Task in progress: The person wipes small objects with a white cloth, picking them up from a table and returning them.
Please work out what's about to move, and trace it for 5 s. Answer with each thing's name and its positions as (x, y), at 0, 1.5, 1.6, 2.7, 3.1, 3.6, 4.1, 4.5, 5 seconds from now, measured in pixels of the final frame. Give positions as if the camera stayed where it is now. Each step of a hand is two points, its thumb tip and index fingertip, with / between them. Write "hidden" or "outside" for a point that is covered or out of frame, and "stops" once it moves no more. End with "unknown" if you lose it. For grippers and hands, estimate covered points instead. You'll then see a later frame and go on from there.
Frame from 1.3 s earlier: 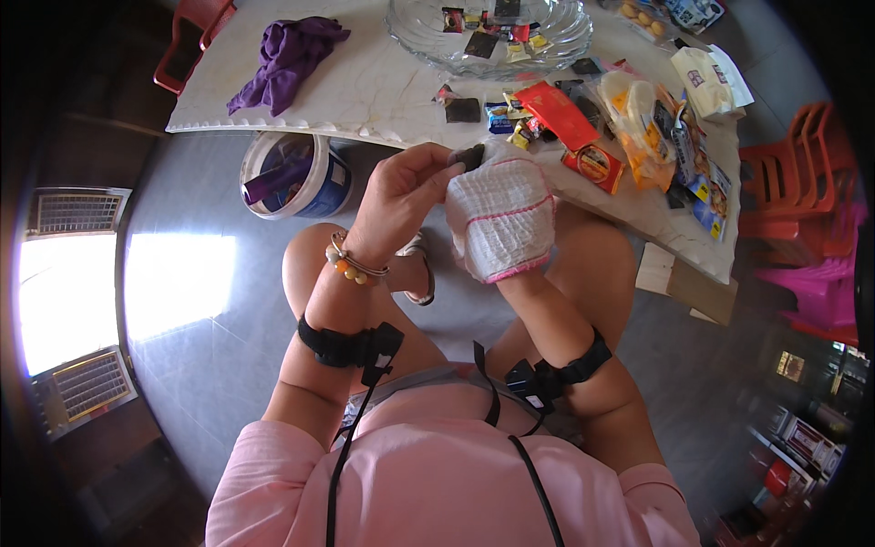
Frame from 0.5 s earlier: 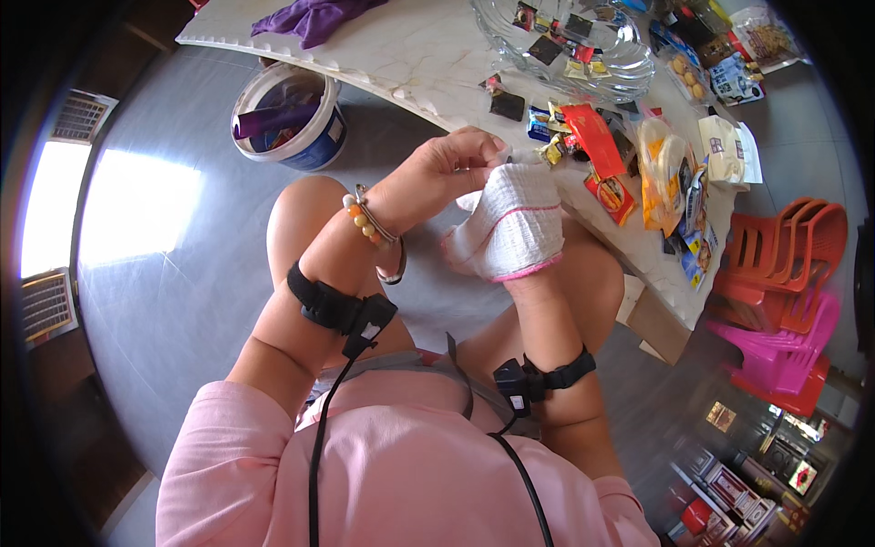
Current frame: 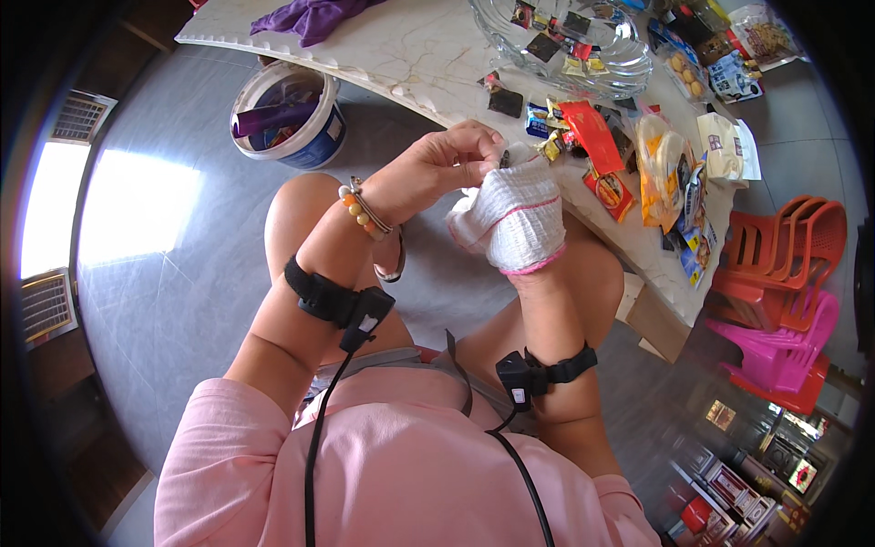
white cloth with pink stripes: (517, 215) (524, 219) (528, 220) (520, 217) (521, 205) (515, 209) (539, 200) (523, 208) (528, 208)
dark square snack in clear wrapper: (505, 159) (489, 179) (493, 175) (500, 175) (490, 154) (482, 155) (480, 152) (490, 155) (502, 160)
left hand: (489, 173)/(496, 172) (475, 163)/(482, 160) (470, 159)/(479, 155) (493, 163)/(490, 176) (477, 142)/(472, 157) (468, 140)/(473, 152) (465, 130)/(477, 137) (503, 178)/(506, 188) (488, 144)/(485, 160)
right hand: (469, 195)/(471, 155) (484, 198)/(482, 160) (494, 193)/(484, 156) (494, 183)/(502, 163) (471, 191)/(486, 163) (467, 186)/(495, 152) (487, 191)/(511, 181) (471, 198)/(493, 166) (499, 174)/(517, 152)

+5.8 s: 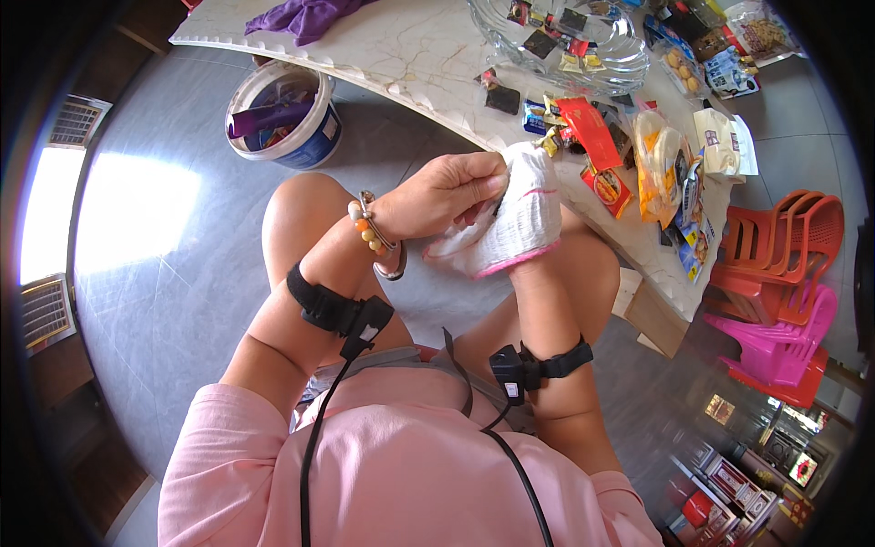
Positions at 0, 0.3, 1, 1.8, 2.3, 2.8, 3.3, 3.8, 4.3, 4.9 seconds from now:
dark square snack in clear wrapper: (491, 174) (489, 180) (481, 161) (485, 152) (483, 151) (503, 155) (503, 172) (503, 189) (497, 167) (497, 193)
left hand: (502, 186)/(490, 205) (483, 163)/(478, 187) (469, 140)/(468, 154) (467, 131)/(482, 141) (476, 140)/(482, 156) (489, 144)/(493, 159) (505, 189)/(506, 207) (508, 189)/(493, 193) (488, 156)/(494, 135) (496, 172)/(508, 180)
right hand: (463, 205)/(475, 190) (503, 180)/(485, 167) (461, 178)/(480, 161) (479, 179)/(493, 146) (468, 194)/(486, 156) (466, 208)/(474, 173) (470, 193)/(480, 187) (481, 176)/(494, 172) (497, 158)/(494, 146) (490, 182)/(508, 149)

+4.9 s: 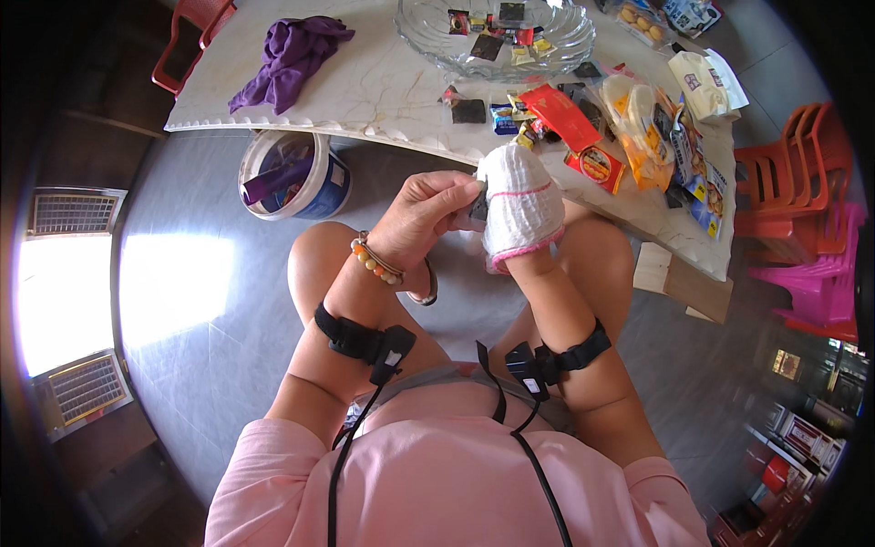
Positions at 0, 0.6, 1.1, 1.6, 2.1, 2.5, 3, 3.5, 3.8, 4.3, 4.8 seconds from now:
white cloth with pink stripes: (520, 202) (521, 194) (517, 196) (516, 200) (526, 204) (518, 194) (523, 197) (493, 188) (495, 194) (506, 191) (513, 195)
dark square snack in clear wrapper: (480, 204) (466, 170) (480, 184) (471, 177) (476, 179) (476, 184) (460, 168) (453, 168) (449, 169) (454, 167) (460, 166)
left hand: (473, 184)/(488, 188) (460, 171)/(467, 154) (482, 206)/(498, 163) (475, 196)/(481, 161) (475, 198)/(490, 159) (481, 208)/(495, 166) (455, 187)/(472, 143) (450, 179)/(481, 149) (451, 180)/(470, 148) (478, 187)/(489, 148) (457, 178)/(466, 136)
right hand: (480, 194)/(487, 157) (478, 180)/(490, 160) (474, 186)/(482, 171) (473, 180)/(483, 155) (487, 161)/(490, 157) (471, 189)/(478, 178) (493, 177)/(498, 163) (444, 191)/(457, 156) (457, 187)/(461, 151) (465, 184)/(470, 162) (493, 161)/(498, 156)

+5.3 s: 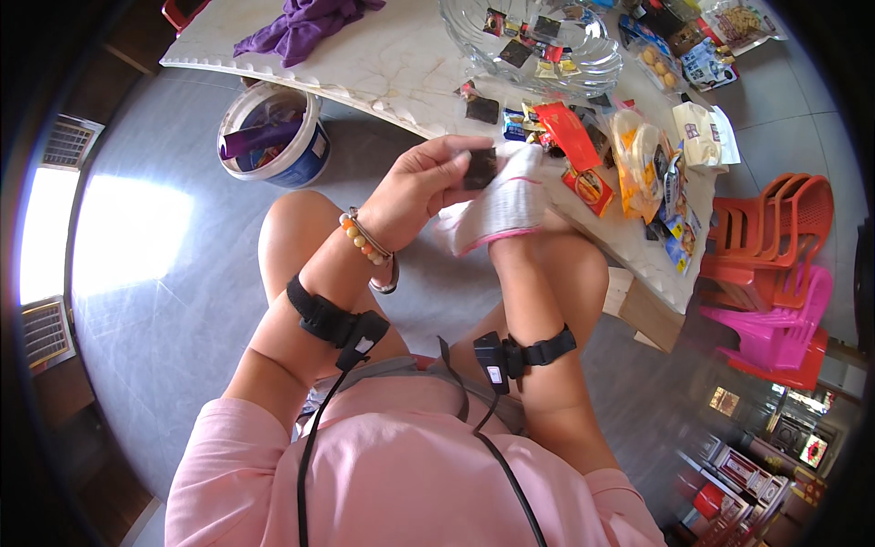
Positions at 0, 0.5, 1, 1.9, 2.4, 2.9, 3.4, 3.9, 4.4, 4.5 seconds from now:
white cloth with pink stripes: (506, 200) (437, 216) (456, 208) (455, 222) (457, 227) (474, 225) (482, 206) (498, 217) (499, 195) (492, 201)
dark square snack in clear wrapper: (479, 168) hidden hidden (421, 80) (449, 89) stops
dark square snack in clear wrapper: (514, 53) (514, 53) (514, 53) (514, 53) (514, 53) (515, 53) (528, 41) (480, 198) (460, 181) (446, 171)
left hand: (465, 160)/(486, 141) (407, 112)/(452, 122) (421, 119)/(481, 119) (403, 44)/(423, 53) (419, 24)/(414, 6) (517, 70)/(513, 23) (529, 35)/(530, 42) (481, 224)/(500, 193) (461, 204)/(464, 205) (452, 192)/(456, 180)
right hand: (475, 164)/(489, 159) (434, 199)/(431, 155) (430, 200)/(454, 156) (435, 187)/(424, 168) (431, 201)/(416, 174) (443, 222)/(452, 173) (452, 216)/(464, 188) (442, 216)/(467, 179) (458, 186)/(471, 164) (449, 185)/(466, 157)

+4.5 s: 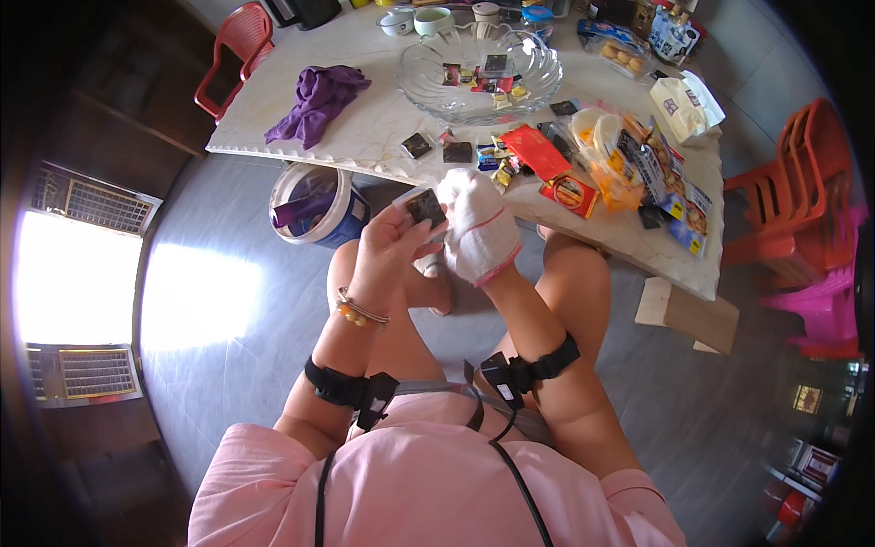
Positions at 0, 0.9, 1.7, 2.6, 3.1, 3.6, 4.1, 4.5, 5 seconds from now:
white cloth with pink stripes: (477, 227) (496, 236) (484, 238) (488, 233) (476, 232) (483, 234) (474, 235) (484, 230) (444, 265)
dark square snack in clear wrapper: (425, 209) (463, 234) hidden (432, 206) (428, 211) (424, 217) (418, 211) (413, 207) hidden
left hand: (429, 224)/(433, 215) (472, 250)/(479, 221) (449, 240)/(456, 219) (428, 219)/(434, 199) (428, 227)/(453, 200) (407, 206)/(428, 195) (427, 212)/(434, 192) (402, 202)/(408, 177) (402, 187)/(433, 171)
right hand: (438, 221)/(446, 195) (456, 226)/(456, 205) (452, 218)/(450, 208) (447, 232)/(445, 207) (433, 234)/(439, 218) (449, 230)/(446, 211) (439, 236)/(436, 208) (472, 183)/(467, 192) (422, 251)/(415, 217)

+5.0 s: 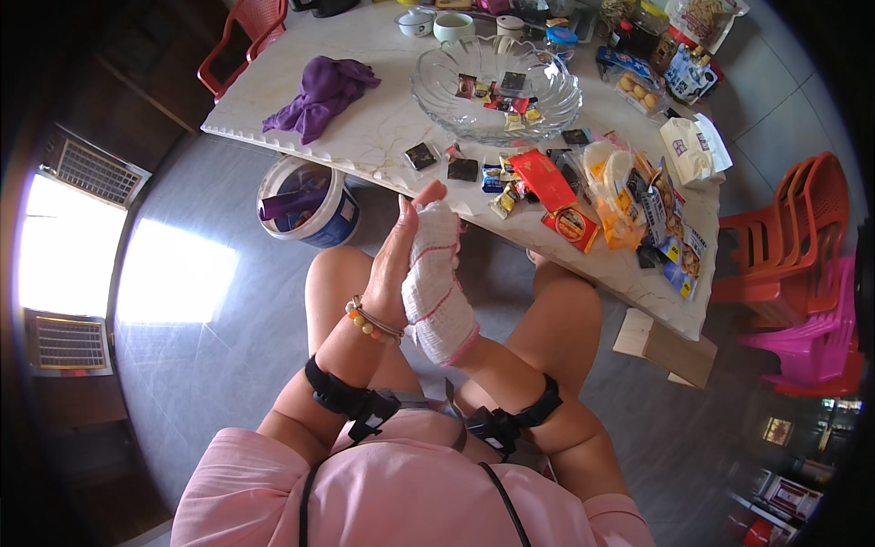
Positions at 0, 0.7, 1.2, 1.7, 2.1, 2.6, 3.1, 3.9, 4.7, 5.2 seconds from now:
white cloth with pink stripes: (437, 284) (478, 256) (487, 253) (482, 247) (479, 250) (491, 247) (490, 247) (484, 254) (488, 254) (469, 265)
dark square snack in clear wrapper: hidden hidden (436, 248) (446, 257) (438, 256) (425, 245) (456, 252) (440, 230) (435, 239) (392, 142)
left hand: (407, 202)/(439, 187) (441, 230)/(475, 231) (442, 251)/(446, 212) (458, 282)/(473, 236) (439, 243)/(459, 224) (408, 228)/(435, 213) (459, 263)/(467, 233) (434, 235)/(444, 228) (440, 249)/(441, 239) (398, 146)/(382, 137)
right hand: (416, 267)/(414, 232) (450, 242)/(445, 222) (456, 231)/(466, 210) (441, 255)/(452, 224) (447, 238)/(462, 209) (453, 231)/(471, 203) (473, 217)/(466, 220) (449, 232)/(459, 227) (463, 242)/(471, 228) (449, 262)/(447, 235)

